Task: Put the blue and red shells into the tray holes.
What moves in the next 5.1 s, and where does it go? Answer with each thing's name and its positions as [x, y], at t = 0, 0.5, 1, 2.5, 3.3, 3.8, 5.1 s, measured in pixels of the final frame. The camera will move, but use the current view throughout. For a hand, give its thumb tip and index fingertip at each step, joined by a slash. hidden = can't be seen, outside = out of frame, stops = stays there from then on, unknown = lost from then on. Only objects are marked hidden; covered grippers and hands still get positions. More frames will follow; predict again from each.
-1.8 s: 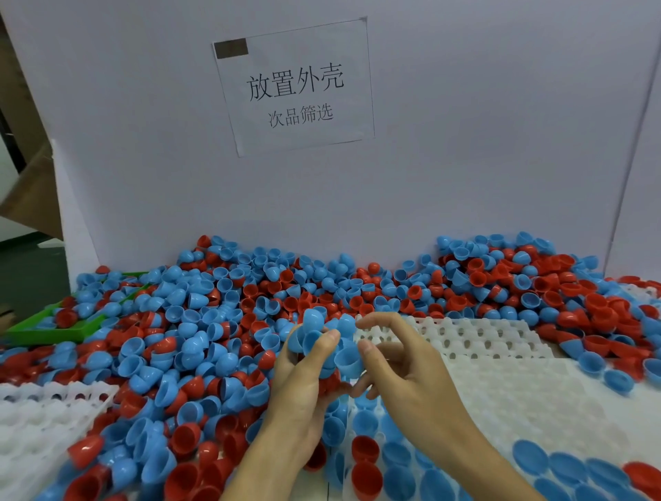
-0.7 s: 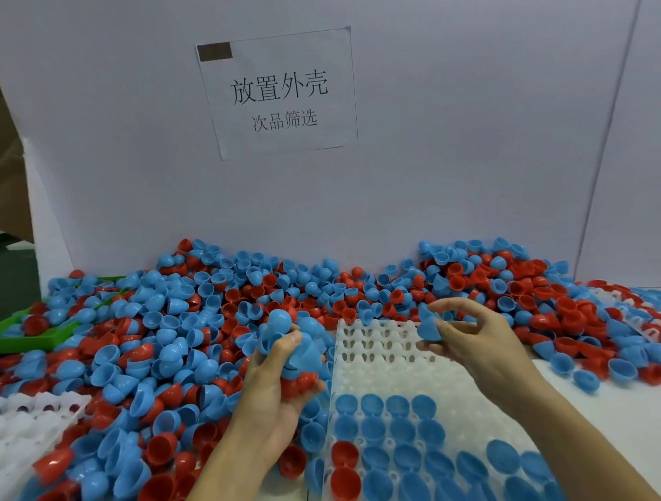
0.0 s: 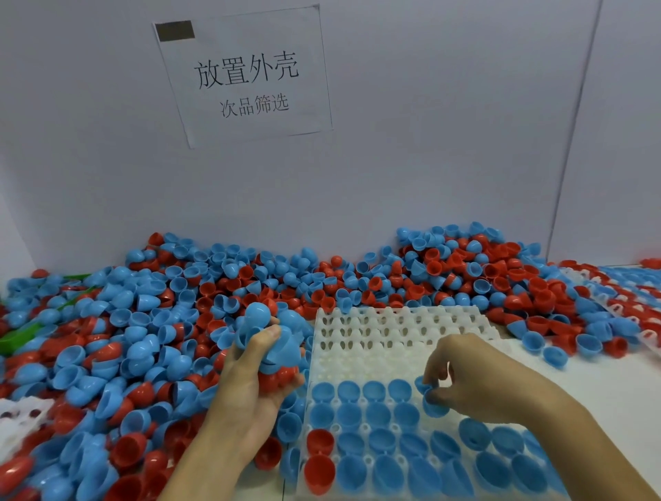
right hand: [420, 393]/[418, 383] [427, 398]/[423, 392] [425, 400]/[420, 390] [399, 465]/[405, 445] [414, 450]/[410, 433] [454, 469]/[441, 453] [408, 459]/[410, 445]

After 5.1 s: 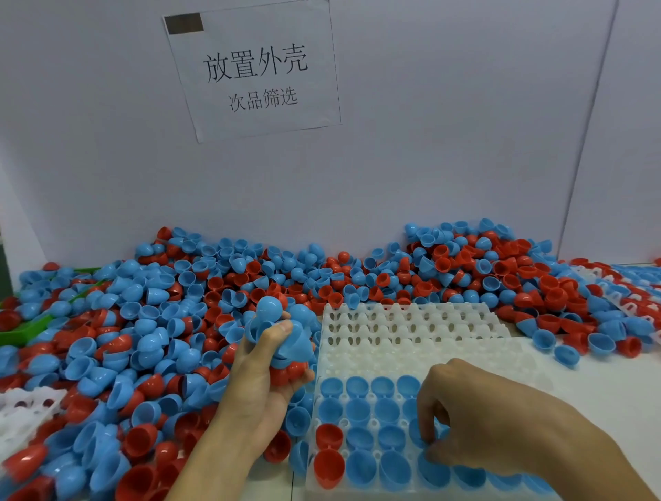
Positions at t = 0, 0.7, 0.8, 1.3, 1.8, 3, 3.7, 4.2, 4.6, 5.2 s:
handful of blue and red shells: [283, 338] [308, 344] [306, 346] [291, 345] [288, 345] [288, 344] [314, 349] [318, 361] [321, 356] [315, 355]
blue double shell: hidden [327, 353] [334, 359] [359, 346] [417, 321] [464, 399] stops
blue double shell: hidden hidden hidden hidden hidden hidden hidden [339, 347] [354, 336] [354, 341]
left hand: [299, 330]/[298, 315] [330, 336]/[323, 322] [346, 337]/[329, 327] [299, 317]/[310, 322] [294, 314]/[306, 319] [294, 315]/[304, 321] [340, 332]/[337, 329] [371, 359]/[363, 353] [359, 360]/[353, 352] [346, 334]/[345, 340]
right hand: [418, 455]/[420, 442] [316, 396]/[329, 332] [311, 385]/[321, 346] [375, 330]/[348, 324] [413, 307]/[402, 319] [451, 405]/[458, 397] [337, 361]/[337, 332] [348, 336]/[348, 328] [361, 331]/[353, 321] [364, 331]/[348, 341]

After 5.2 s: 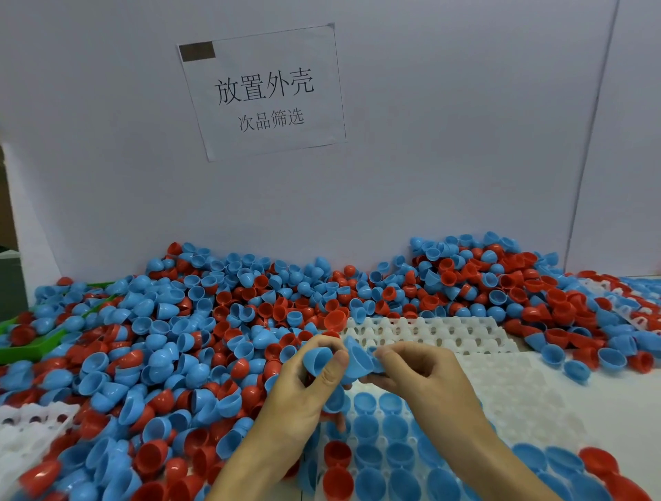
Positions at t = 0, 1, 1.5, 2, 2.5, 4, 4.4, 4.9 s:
handful of blue and red shells: [323, 372] [297, 366] [298, 365] [311, 365] [322, 372] [309, 369] stops
blue double shell: [362, 359] [498, 401] [505, 418] stops
red double shell: hidden hidden hidden hidden hidden [482, 336] [536, 406] [536, 419]
left hand: [354, 351]/[353, 356] [309, 339]/[310, 334] [310, 339]/[311, 337] [323, 347]/[322, 348] [334, 354]/[335, 359] [319, 352]/[321, 355] stops
right hand: [371, 348]/[356, 357] [487, 400]/[489, 398] [493, 419]/[485, 408] [394, 325]/[382, 322] [357, 334]/[346, 321] [473, 332]/[469, 334] [521, 407]/[522, 403] [526, 418]/[505, 400]

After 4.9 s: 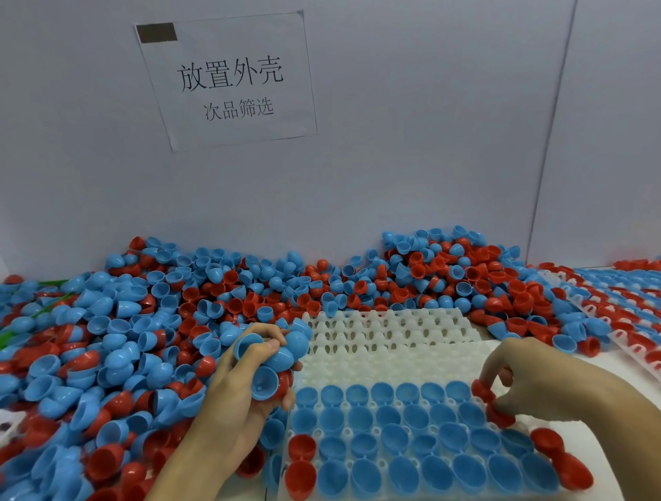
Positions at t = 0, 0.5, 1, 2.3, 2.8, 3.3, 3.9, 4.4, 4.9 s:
blue double shell: hidden hidden hidden [335, 341] [320, 366] [310, 366] [327, 359] [454, 327] [517, 396]
left hand: [281, 346]/[285, 351] [283, 347]/[286, 352] [294, 352]/[293, 357] [276, 346]/[279, 347] [287, 349]/[288, 353] [277, 342]/[275, 342] [275, 342]/[276, 341] [277, 346]/[278, 345] [276, 347]/[276, 348]
right hand: [485, 404]/[466, 387] [478, 405]/[475, 400] [380, 321]/[373, 316] [348, 338]/[341, 337] [331, 369]/[334, 350] [328, 357]/[318, 347] [331, 356]/[334, 357] [450, 332]/[451, 329] [505, 398]/[505, 391]

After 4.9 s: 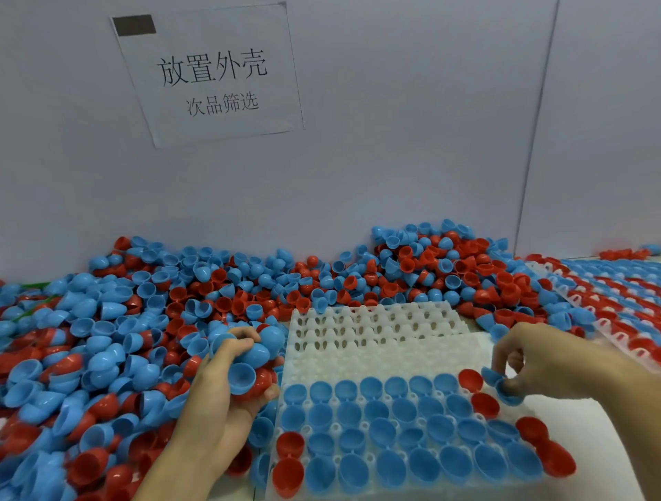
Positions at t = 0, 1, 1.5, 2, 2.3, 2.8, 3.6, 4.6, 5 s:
blue double shell: hidden hidden [263, 339] [265, 334] [266, 326] [259, 334] [296, 340] [283, 359] [275, 370]
blue double shell: hidden hidden hidden hidden hidden hidden hidden [223, 349] [252, 336]
left hand: [262, 345]/[262, 346] [261, 344]/[261, 343] [262, 346]/[263, 342] [265, 339]/[268, 326] [255, 328]/[266, 321] [261, 330]/[273, 333] [256, 327]/[264, 338] [246, 317]/[271, 340] [263, 327]/[277, 345]
right hand: [492, 389]/[491, 382] [491, 386]/[489, 387] [319, 313]/[311, 298] [270, 318]/[264, 321] [282, 302]/[269, 299] [271, 314]/[261, 310] [304, 333]/[307, 329] [250, 362]/[243, 359] [263, 348]/[261, 350]

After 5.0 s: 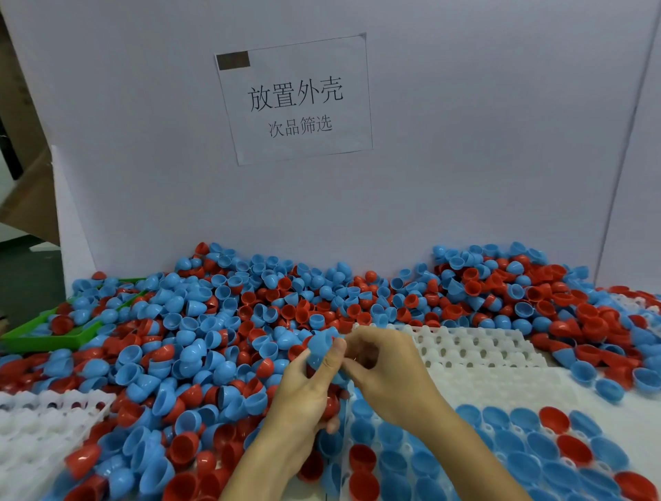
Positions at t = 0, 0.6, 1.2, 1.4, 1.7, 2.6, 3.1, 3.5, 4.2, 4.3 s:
handful of blue and red shells: [321, 379] [328, 381] [329, 382] [320, 375] [317, 367] [314, 368] [313, 371] [317, 372] [331, 382] [331, 383]
blue double shell: [326, 346] [344, 336] [340, 335] [337, 339] [344, 355] [389, 337] [383, 380] [385, 381] hidden hidden
blue double shell: hidden hidden hidden hidden hidden [312, 357] [310, 353] [319, 353] [352, 347] [358, 344]
left hand: [343, 338]/[348, 358] [347, 342]/[353, 354] [346, 343]/[354, 356] [343, 343]/[347, 355] [347, 358]/[345, 344] [330, 336]/[327, 353] [318, 332]/[322, 341] [307, 343]/[335, 349] [345, 343]/[352, 342] [346, 345]/[351, 344]
right hand: [337, 359]/[336, 361] [354, 344]/[346, 334] [347, 344]/[347, 351] [348, 330]/[352, 367] [345, 334]/[356, 369] [387, 336]/[393, 341] [396, 376]/[392, 364] [393, 360]/[382, 353] [338, 356]/[346, 337] [344, 347]/[356, 331]

